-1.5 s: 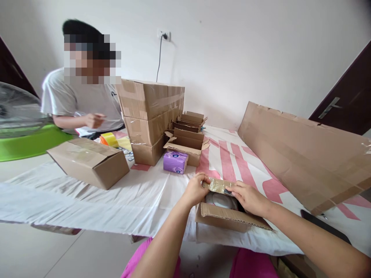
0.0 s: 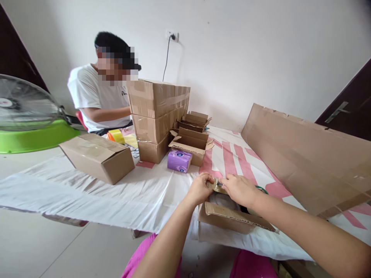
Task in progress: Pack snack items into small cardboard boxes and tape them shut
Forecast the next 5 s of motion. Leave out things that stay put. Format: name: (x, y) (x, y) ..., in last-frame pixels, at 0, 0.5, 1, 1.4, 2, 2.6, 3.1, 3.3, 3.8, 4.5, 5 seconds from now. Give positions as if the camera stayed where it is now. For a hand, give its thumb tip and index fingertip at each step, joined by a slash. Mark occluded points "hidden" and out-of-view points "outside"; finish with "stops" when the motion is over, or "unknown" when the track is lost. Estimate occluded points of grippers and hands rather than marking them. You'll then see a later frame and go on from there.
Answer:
green utility knife: (243, 187) (245, 184) (244, 180) (244, 181) (244, 183) (246, 182) (258, 191) (241, 187) (233, 188) (287, 212) (289, 225)
right hand: (223, 189)/(221, 188) (230, 181)/(226, 179) (229, 181)/(224, 179) (229, 184)/(223, 182) (229, 186)/(223, 184) (231, 183)/(226, 181) (230, 196)/(224, 194) (231, 193)/(227, 179) (225, 187)/(223, 184) (265, 190)/(269, 190) (283, 226)/(284, 223)

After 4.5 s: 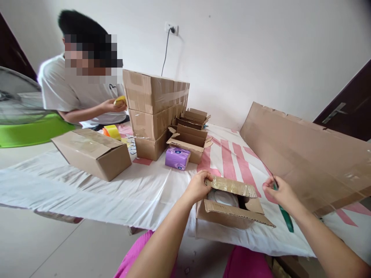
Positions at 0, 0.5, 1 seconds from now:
green utility knife: (283, 211) (285, 223) (254, 186)
right hand: (263, 189)/(267, 189) (279, 224)/(280, 221) (232, 194)/(220, 191)

